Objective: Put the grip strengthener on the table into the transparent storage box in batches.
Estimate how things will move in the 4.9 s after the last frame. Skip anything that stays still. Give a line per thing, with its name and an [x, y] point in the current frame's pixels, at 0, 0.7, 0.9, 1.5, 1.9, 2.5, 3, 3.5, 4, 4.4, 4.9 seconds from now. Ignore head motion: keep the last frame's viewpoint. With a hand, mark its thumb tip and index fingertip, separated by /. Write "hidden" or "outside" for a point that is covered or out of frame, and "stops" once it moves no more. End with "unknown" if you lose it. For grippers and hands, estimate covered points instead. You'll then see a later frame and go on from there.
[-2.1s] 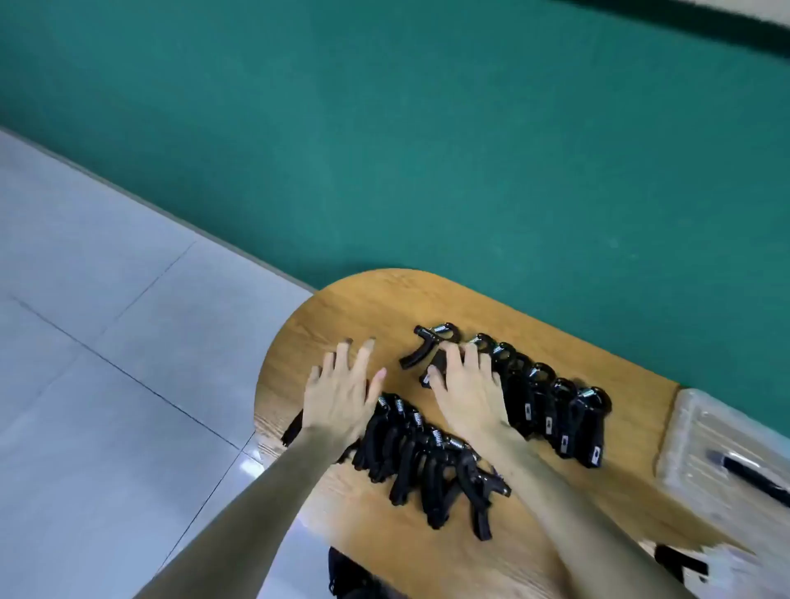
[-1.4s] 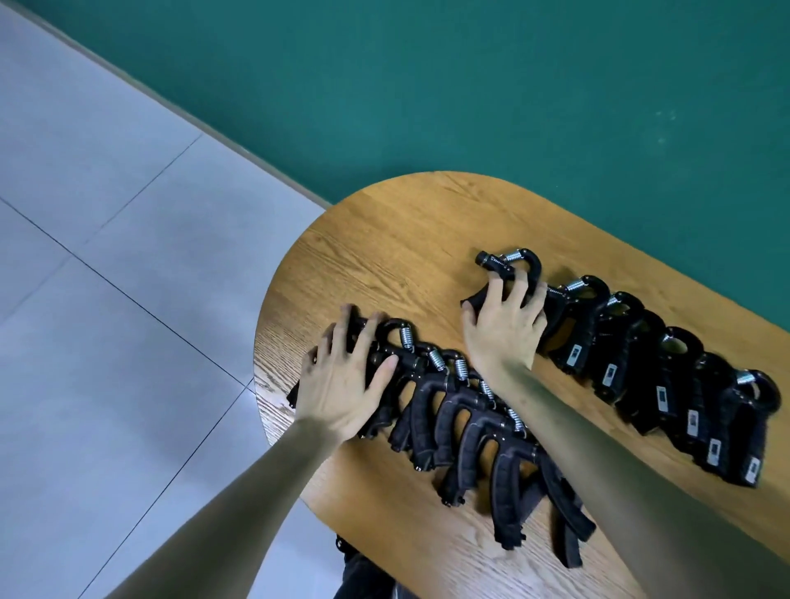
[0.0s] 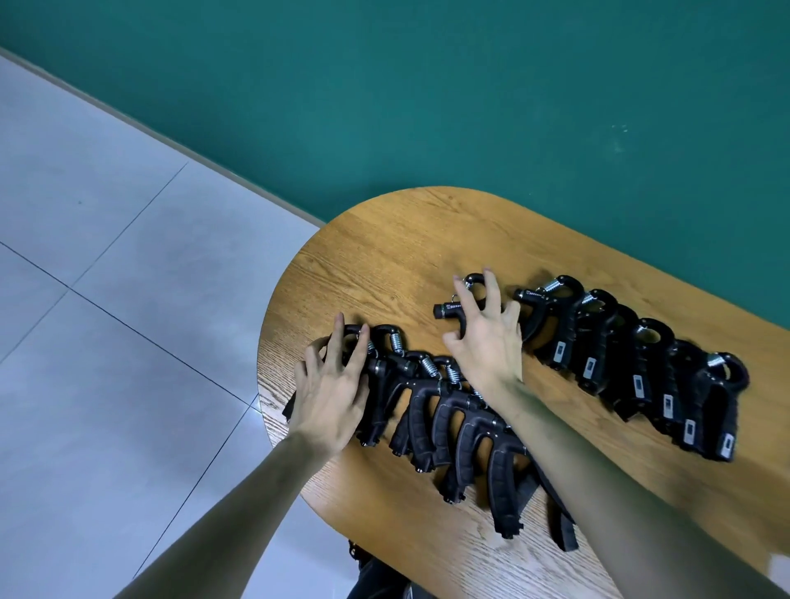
black grip strengthener: [328, 377] [544, 454] [739, 568] outside outside outside outside stops
black grip strengthener with counter: [479, 319] [683, 474] outside outside outside outside outside stops
left hand: [362, 377]/[360, 324] [550, 438]/[558, 366] [710, 508]/[733, 429] outside outside outside outside outside [769, 544]/[736, 446] [533, 431]/[525, 376] [416, 373]/[414, 330]
right hand: [458, 334]/[461, 278] [663, 500]/[703, 420] outside outside outside outside outside outside outside [614, 459]/[615, 419] [514, 361]/[524, 334]

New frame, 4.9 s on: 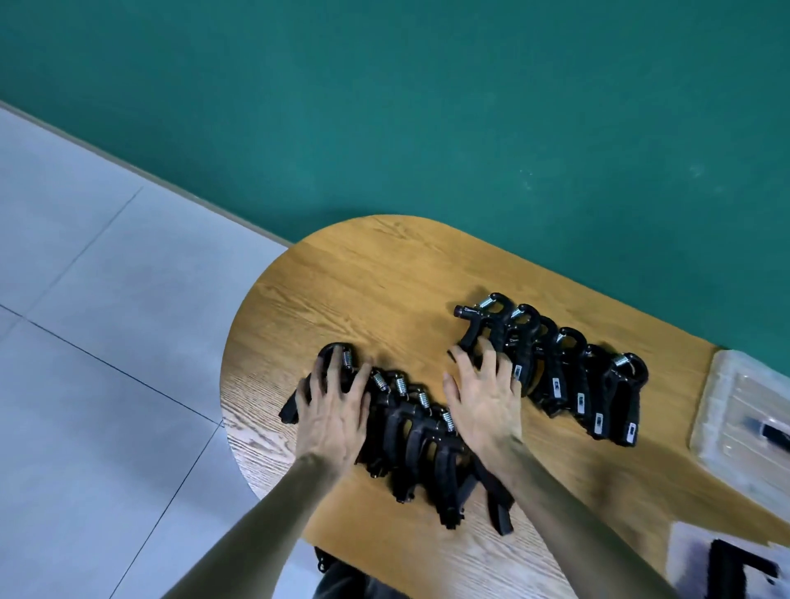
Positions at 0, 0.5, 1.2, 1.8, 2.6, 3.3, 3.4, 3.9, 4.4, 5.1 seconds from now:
black grip strengthener: [321, 385] [321, 385] [320, 382] [438, 417] outside outside outside outside outside hidden
black grip strengthener with counter: [486, 329] [486, 329] [480, 342] [560, 419] outside outside outside outside stops
left hand: [365, 389]/[363, 351] [361, 381]/[352, 341] [336, 399]/[339, 337] [457, 429]/[459, 366] outside outside outside outside/[781, 576] outside outside/[767, 532]
right hand: [450, 374]/[460, 349] [451, 339]/[467, 303] [465, 362]/[466, 319] [538, 449]/[543, 385] outside outside outside outside outside outside

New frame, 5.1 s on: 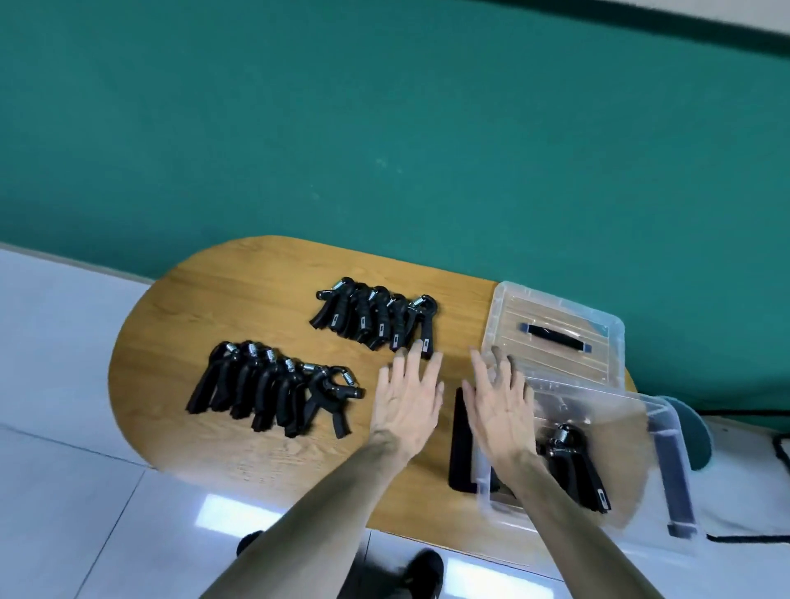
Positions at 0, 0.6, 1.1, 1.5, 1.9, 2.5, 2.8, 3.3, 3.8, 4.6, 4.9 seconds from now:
black grip strengthener: [214, 377] [214, 377] [214, 377] [214, 377] [208, 370] [214, 350] [235, 347] [379, 375] [529, 426] [516, 448] [516, 448]
black grip strengthener with counter: [334, 304] [334, 304] [334, 304] [334, 304] [335, 302] [325, 311] [340, 329] [464, 383] [611, 447] [577, 460] [573, 459]
left hand: [438, 380]/[432, 348] [268, 354]/[263, 328] [233, 357]/[216, 330] [232, 355]/[218, 325] [230, 360]/[215, 326] [237, 352]/[221, 307] [258, 348]/[247, 303] [394, 382]/[393, 332] [545, 456]/[546, 392] [513, 468]/[520, 415] [509, 473]/[524, 416]
right hand: [469, 385]/[479, 351] [305, 356]/[320, 329] [300, 328]/[311, 308] [308, 308]/[325, 285] [316, 314]/[324, 283] [315, 330]/[315, 293] [324, 352]/[331, 305] [445, 409]/[446, 356] [592, 464]/[597, 412] [571, 473]/[561, 427] [565, 472]/[559, 426]

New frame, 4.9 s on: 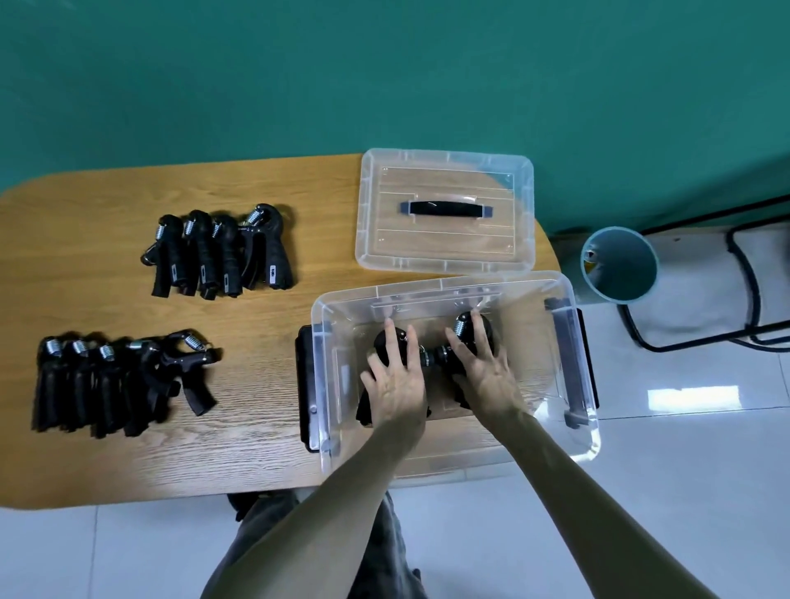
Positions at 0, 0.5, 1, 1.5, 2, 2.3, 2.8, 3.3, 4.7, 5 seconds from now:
black grip strengthener: [49, 383] [49, 383] [49, 383] [49, 383] [49, 383] [49, 383] [49, 383] [46, 376] [309, 380] [390, 366]
black grip strengthener with counter: [167, 253] [167, 253] [167, 253] [167, 253] [167, 253] [167, 253] [167, 253] [160, 261] [430, 377] [498, 357]
left hand: [397, 395]/[403, 328] [411, 360]/[388, 315] [304, 355]/[287, 300] [73, 377]/[69, 331] [13, 378]/outside [28, 368]/outside [51, 369]/[8, 335] [61, 375]/outside [321, 397]/[309, 326] [396, 388]/[404, 318]
right hand: [462, 374]/[446, 327] [455, 357]/[463, 323] [345, 345]/[354, 301] [131, 367]/[144, 319] [90, 336]/[104, 295] [95, 299]/[103, 261] [154, 269]/[137, 227] [152, 279]/[132, 241] [410, 405]/[407, 338] [475, 380]/[479, 321]

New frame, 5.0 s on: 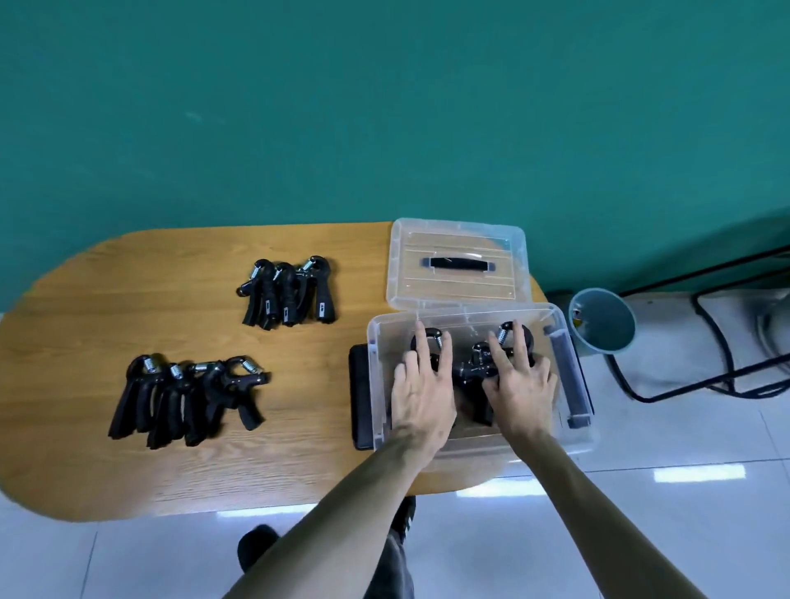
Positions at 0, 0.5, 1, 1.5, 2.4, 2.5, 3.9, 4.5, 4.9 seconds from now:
black grip strengthener: [428, 373] [419, 388] [420, 388] [420, 388] hidden hidden hidden hidden hidden
black grip strengthener with counter: [512, 367] [494, 375] stops
black grip strengthener: [135, 395] [135, 395] [135, 395] [135, 395] [135, 395] [135, 395] hidden [91, 390] [169, 366]
black grip strengthener with counter: [259, 293] [259, 293] [259, 293] [259, 293] [259, 293] [259, 293] hidden [214, 342] [289, 342]
left hand: [434, 389]/[441, 332] [432, 396]/[426, 350] [446, 379]/[424, 343] [355, 364]/[342, 319] [110, 398]/[105, 367] [105, 394]/[103, 367] unknown
right hand: [494, 386]/[496, 339] [491, 388]/[478, 347] [472, 376]/[476, 340] [407, 362]/[416, 324] [173, 386]/[180, 347] [172, 380]/[180, 343] unknown

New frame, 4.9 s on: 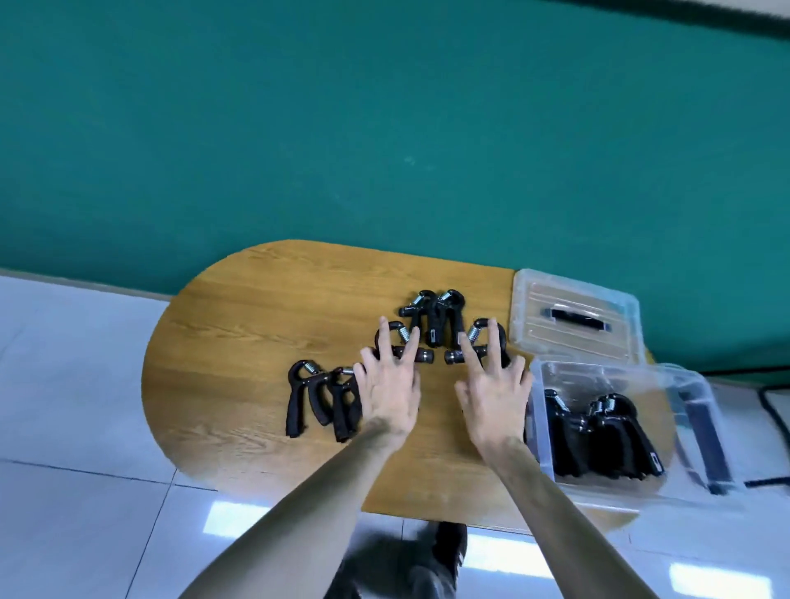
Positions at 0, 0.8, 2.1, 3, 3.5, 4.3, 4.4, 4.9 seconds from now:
black grip strengthener: [391, 367] [605, 415] [566, 428] [566, 428] hidden hidden hidden hidden
black grip strengthener with counter: [485, 366] [676, 431] [629, 432] [629, 432] hidden hidden hidden hidden
black grip strengthener: [305, 395] [305, 395] [305, 395] [305, 395] [305, 395] [301, 385] [301, 384] [309, 375]
left hand: [405, 364]/[412, 325] [613, 421]/[626, 380] [621, 392]/[598, 360] [346, 357]/[339, 337] [327, 380]/[308, 356] [320, 399]/[311, 360] [319, 400]/[309, 359] [314, 401]/[319, 346]
right hand: [468, 390]/[470, 339] [661, 454]/[662, 405] [631, 402]/[629, 373] [391, 361]/[395, 336] [389, 344]/[394, 327] [405, 335]/[412, 301] [407, 337]/[411, 301] [413, 349]/[409, 312]

